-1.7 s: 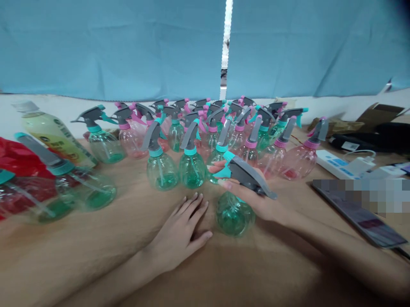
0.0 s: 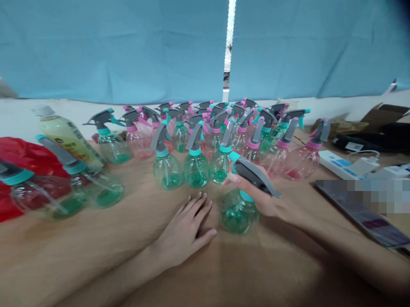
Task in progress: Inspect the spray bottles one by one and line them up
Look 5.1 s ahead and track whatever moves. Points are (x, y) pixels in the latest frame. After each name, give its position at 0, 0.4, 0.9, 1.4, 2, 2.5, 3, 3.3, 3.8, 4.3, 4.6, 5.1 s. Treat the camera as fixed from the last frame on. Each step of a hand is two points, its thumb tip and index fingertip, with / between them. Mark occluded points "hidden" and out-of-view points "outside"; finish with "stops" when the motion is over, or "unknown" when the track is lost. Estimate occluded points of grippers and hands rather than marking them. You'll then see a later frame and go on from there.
right hand: (228, 178)/(227, 182) (230, 177)/(229, 183) (227, 182)/(221, 172) (228, 182)/(221, 168) (228, 182)/(221, 168) (228, 181)/(223, 174) (226, 180)/(231, 184) (228, 179)/(231, 184) (227, 182)/(221, 171) stops

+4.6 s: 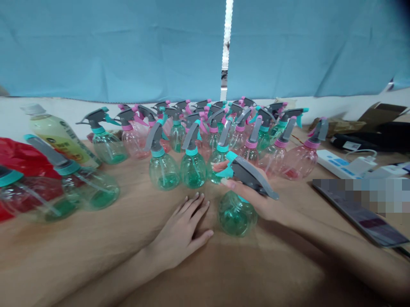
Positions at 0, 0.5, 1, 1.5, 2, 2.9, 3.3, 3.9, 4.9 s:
green spray bottle with grey and teal trigger: (240, 200) (240, 200) (240, 200) (241, 200) (240, 200) (136, 217) (117, 194) (122, 179) (121, 172)
green spray bottle with grey and teal trigger: (162, 161) (162, 161) (162, 161) (162, 161) (162, 161) (162, 161) (162, 161) (159, 166) (165, 185)
left hand: (212, 233)/(208, 203) (212, 233)/(209, 204) (213, 233)/(209, 203) (212, 233)/(208, 203) (210, 231)/(208, 203) (151, 229)/(137, 205) (119, 205)/(107, 190) (125, 187)/(113, 174) (123, 206)/(119, 183)
right hand: (224, 183)/(219, 170) (224, 183)/(219, 171) (223, 182)/(220, 175) (226, 177)/(242, 186) (226, 181)/(223, 169) (86, 214)/(107, 179) (85, 193)/(99, 154) (137, 141)/(161, 123) (150, 161)/(146, 141)

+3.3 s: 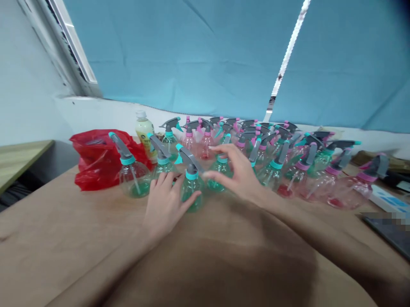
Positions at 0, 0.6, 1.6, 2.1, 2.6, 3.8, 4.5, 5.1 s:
green spray bottle with grey and teal trigger: (192, 182) (192, 171) (192, 165) stops
green spray bottle with grey and teal trigger: (220, 165) (220, 166) (228, 182) (258, 213) (291, 220) (296, 202) (298, 205) (300, 204)
left hand: (198, 190)/(187, 177) (198, 178)/(188, 166) (206, 191)/(200, 173) (277, 256)/(257, 198) (316, 265)/(296, 212) (266, 240)/(263, 212) stops
right hand: (205, 175)/(210, 150) (216, 144)/(231, 133) (232, 161)/(225, 145) (280, 204)/(261, 170) (319, 246)/(294, 191) (296, 180)/(286, 176) (302, 183)/(290, 182) (301, 185)/(291, 176)

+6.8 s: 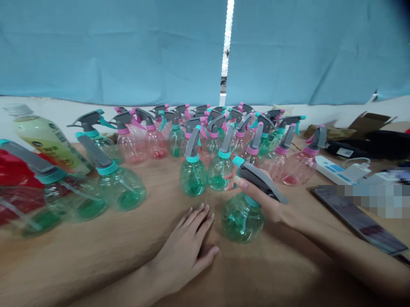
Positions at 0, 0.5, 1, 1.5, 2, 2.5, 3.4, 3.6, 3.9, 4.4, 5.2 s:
right hand: (236, 182)/(232, 190) (236, 184)/(230, 190) (235, 186)/(224, 171) (235, 186)/(224, 169) (235, 186)/(225, 170) (235, 187)/(224, 170) (236, 178)/(236, 189) (237, 178)/(236, 188) (236, 183)/(229, 178) (236, 184)/(227, 170) (236, 184)/(226, 169)

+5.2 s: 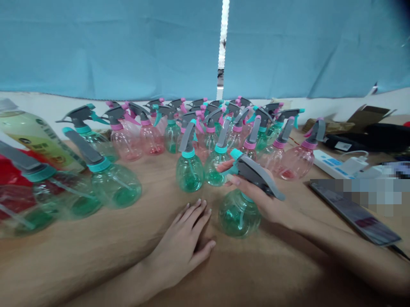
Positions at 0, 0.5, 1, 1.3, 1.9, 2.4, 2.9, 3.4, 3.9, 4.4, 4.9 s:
green spray bottle with grey and teal trigger: (242, 200) (242, 199) (242, 200) (244, 201) (246, 201) (244, 201) (245, 201) (245, 201) (245, 200) (247, 201) (252, 204)
left hand: (214, 243)/(211, 212) (214, 243)/(212, 212) (214, 242)/(212, 211) (214, 243)/(212, 212) (214, 242)/(211, 211) (214, 241)/(211, 211) (213, 240)/(211, 210) (213, 241)/(211, 211) (213, 240)/(212, 210) (212, 239)/(211, 210) (212, 233)/(210, 208)
right hand: (231, 179)/(221, 165) (230, 179)/(221, 166) (230, 178)/(225, 177) (231, 176)/(229, 180) (232, 178)/(229, 181) (232, 178)/(226, 172) (232, 178)/(227, 172) (232, 179)/(227, 172) (232, 178)/(228, 175) (234, 176)/(243, 187) (234, 185)/(228, 176)

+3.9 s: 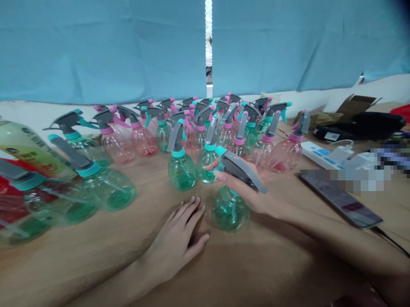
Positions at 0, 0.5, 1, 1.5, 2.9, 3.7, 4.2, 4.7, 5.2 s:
green spray bottle with grey and teal trigger: (231, 195) (233, 196) (239, 198) (234, 198) (144, 175) (143, 169) stops
green spray bottle with grey and teal trigger: (181, 162) (181, 162) (181, 162) (181, 162) (181, 162) (181, 162) (180, 172) (203, 223) (245, 221)
left hand: (207, 236)/(205, 207) (206, 235)/(205, 207) (206, 229)/(204, 205) (205, 233)/(203, 207) (138, 278)/(146, 247) (179, 237)/(183, 215) (171, 229)/(176, 209) (206, 251)/(194, 202) (251, 253)/(233, 197)
right hand: (217, 175)/(214, 172) (218, 173)/(229, 183) (218, 182)/(214, 173) (229, 212)/(228, 172) (132, 186)/(148, 156) (175, 170)/(188, 150) (166, 175)/(184, 160) (198, 262)/(195, 223) (229, 217)/(221, 181)

